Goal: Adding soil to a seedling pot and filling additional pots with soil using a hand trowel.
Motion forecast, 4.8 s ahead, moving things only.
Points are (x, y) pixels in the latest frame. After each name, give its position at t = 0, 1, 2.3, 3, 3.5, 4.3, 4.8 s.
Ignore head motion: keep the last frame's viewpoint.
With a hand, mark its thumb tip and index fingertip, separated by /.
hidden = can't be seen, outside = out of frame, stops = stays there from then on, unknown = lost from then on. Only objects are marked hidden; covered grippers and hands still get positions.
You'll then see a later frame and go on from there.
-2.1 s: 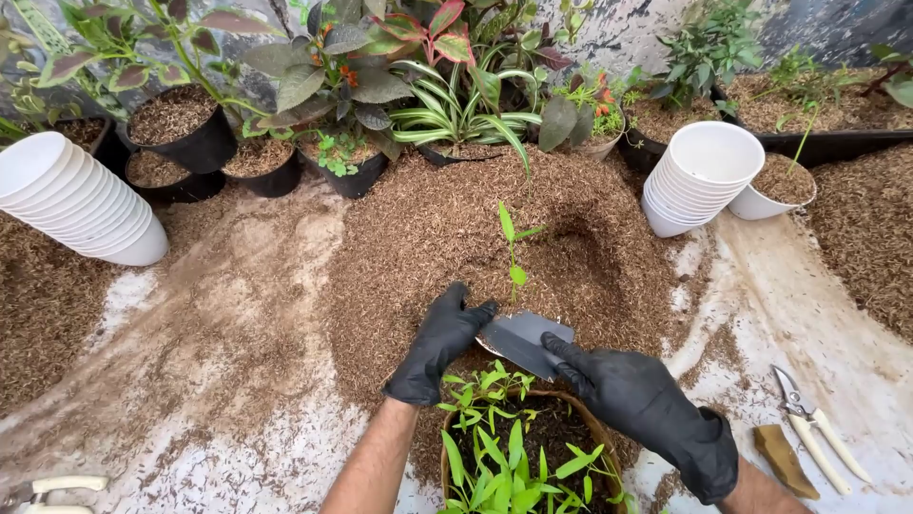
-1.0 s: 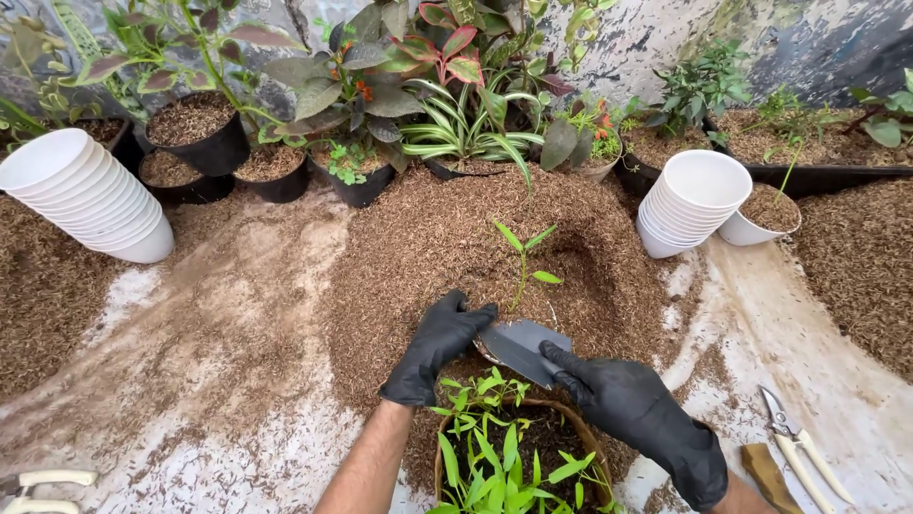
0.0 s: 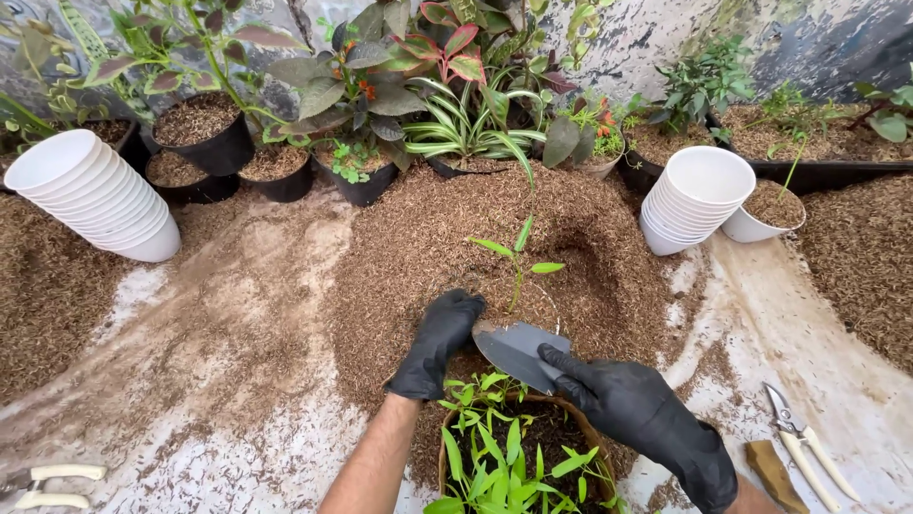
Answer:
left hand: (481, 301)/(484, 310) (501, 292)/(497, 295) (502, 284)/(495, 298) (496, 310)/(483, 311) (501, 284)/(503, 288) (498, 309)/(479, 300) (496, 291)/(503, 290)

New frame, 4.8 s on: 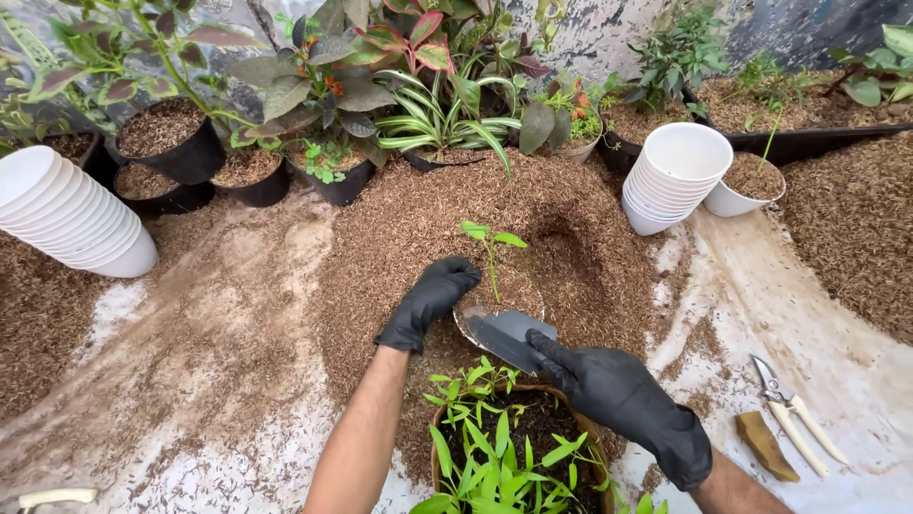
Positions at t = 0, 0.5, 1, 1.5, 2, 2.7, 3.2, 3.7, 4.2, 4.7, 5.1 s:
left hand: (476, 279)/(484, 278) (475, 298)/(462, 309) (478, 298)/(465, 300) (468, 287)/(463, 303) (480, 295)/(470, 297) (465, 282)/(467, 286) (475, 295)/(459, 284) (475, 278)/(470, 291) (480, 298)/(465, 304) (476, 278)/(473, 283) (461, 291)/(464, 298)

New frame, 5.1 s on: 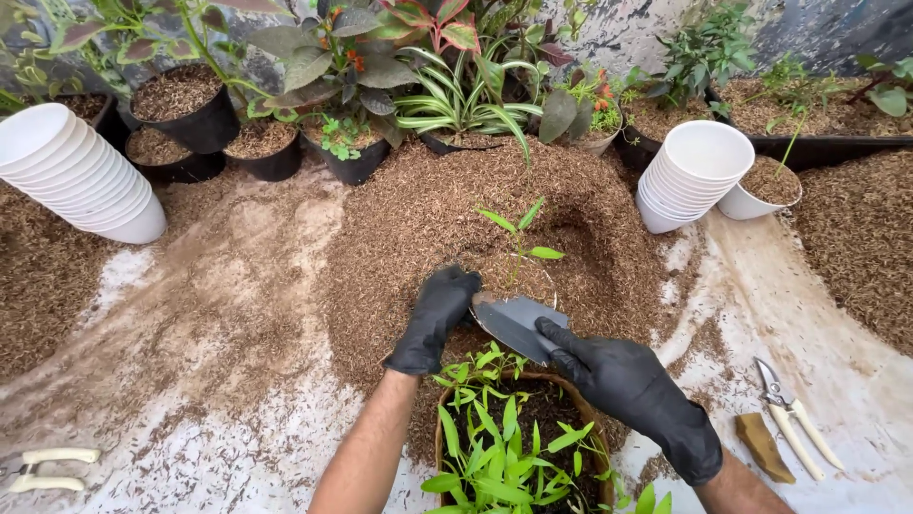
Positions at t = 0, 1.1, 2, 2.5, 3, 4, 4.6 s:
left hand: (478, 278)/(480, 286) (482, 271)/(483, 278) (496, 280)/(485, 288) (476, 286)/(486, 292) (489, 286)/(479, 295) (496, 295)/(476, 282) (486, 270)/(483, 281)

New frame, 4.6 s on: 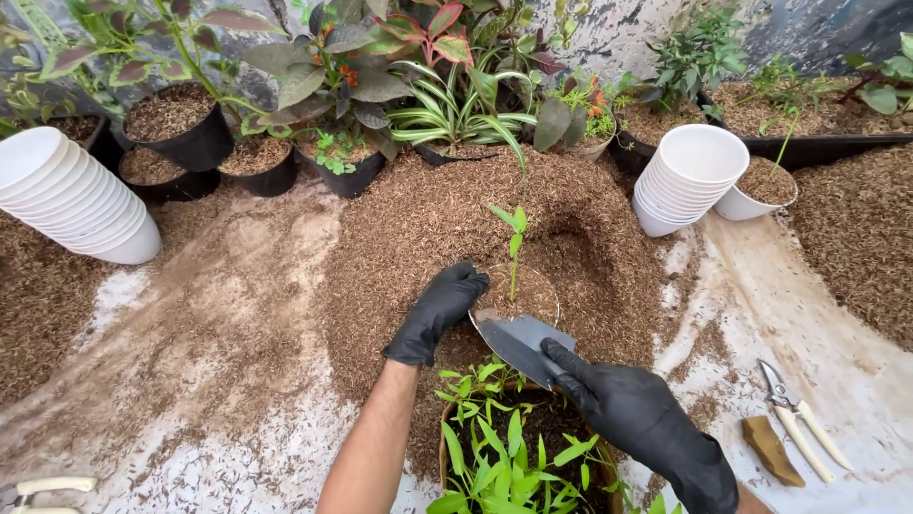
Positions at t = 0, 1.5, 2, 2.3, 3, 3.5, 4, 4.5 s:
white pot with seedling: (515, 304) (524, 305) (523, 305) (517, 307) (497, 295) (386, 257) (274, 233) (224, 210)
hand trowel with black handle: (541, 354) (606, 338) (588, 311) (587, 311) (582, 319) stops
left hand: (486, 278)/(483, 289) (484, 304)/(481, 321) (483, 309)/(479, 323) (485, 311)/(481, 327) (462, 301)/(459, 317) (347, 266)/(349, 272) (242, 251)/(253, 260) (200, 231)/(202, 233)
right hand: (566, 385)/(550, 347) (614, 367)/(611, 343) (579, 329)/(579, 308) (582, 325)/(578, 302) (530, 327)/(522, 289) (495, 328)/(492, 287) stops

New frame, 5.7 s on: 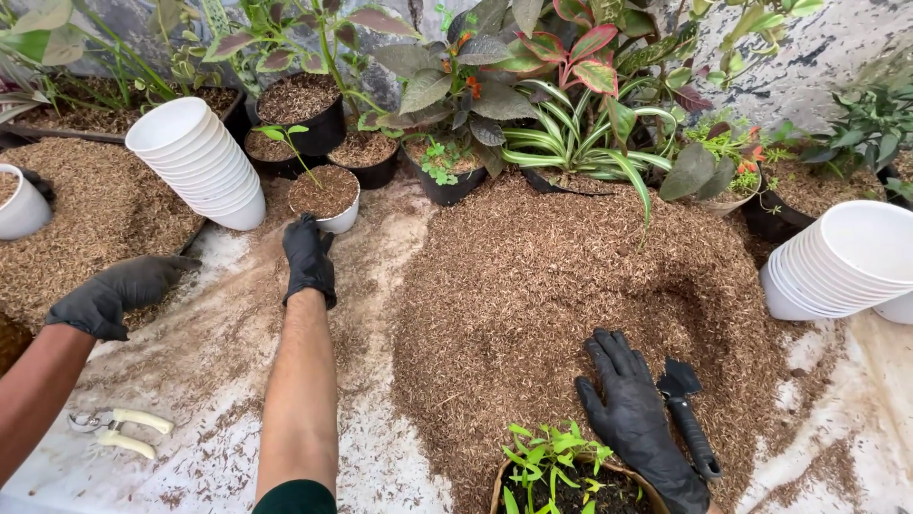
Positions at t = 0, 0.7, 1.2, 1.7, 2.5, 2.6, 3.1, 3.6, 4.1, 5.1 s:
white pot with seedling: (327, 198) (350, 205) stops
left hand: (306, 214)/(313, 213) (557, 376)/(555, 337) (588, 419)/(579, 348) (598, 422)/(603, 364) (586, 432)/(598, 395) (584, 433)/(598, 401) (583, 392)/(588, 342) (601, 394)/(609, 345) (627, 406)/(638, 360) (630, 416)/(645, 370)
right hand: (577, 384)/(587, 342) (585, 383)/(593, 343) (609, 395)/(599, 353) (593, 402)/(602, 351) (609, 423)/(605, 406) (603, 434)/(607, 421) (605, 384)/(611, 351) (609, 385)/(611, 350) (842, 334)/(870, 307) (881, 288)/(877, 280)

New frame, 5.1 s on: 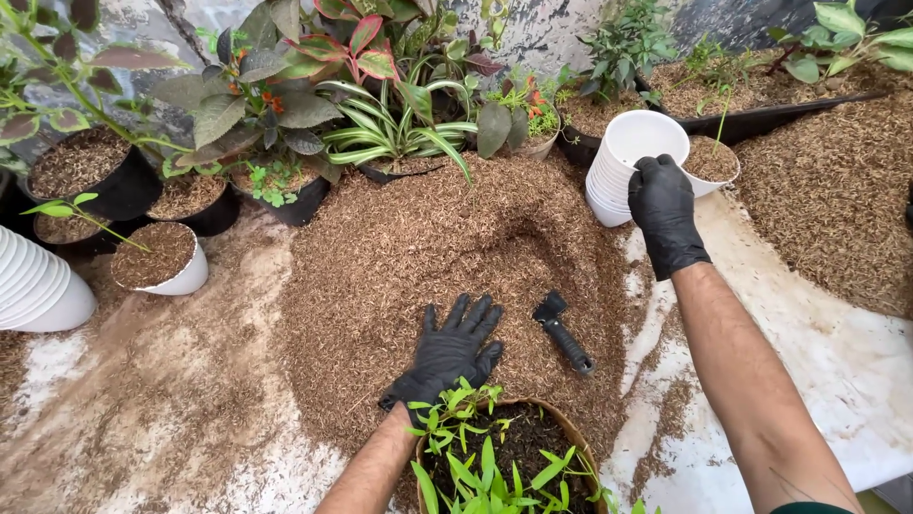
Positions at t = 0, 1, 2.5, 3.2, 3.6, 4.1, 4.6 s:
hand trowel with black handle: (561, 328) (561, 328) (552, 320) (582, 331) (592, 340) (501, 335) (570, 365)
white plastic pot: (645, 146) (562, 241) (461, 325) stops
left hand: (499, 350)/(501, 306) (490, 351)/(492, 310) (443, 334)/(431, 294) stops
right hand: (641, 174)/(638, 170) (589, 282)/(593, 277) (549, 310)/(546, 313) (576, 327)/(572, 316) (607, 341)/(587, 322) (517, 353)/(502, 321) (583, 349)/(569, 345)

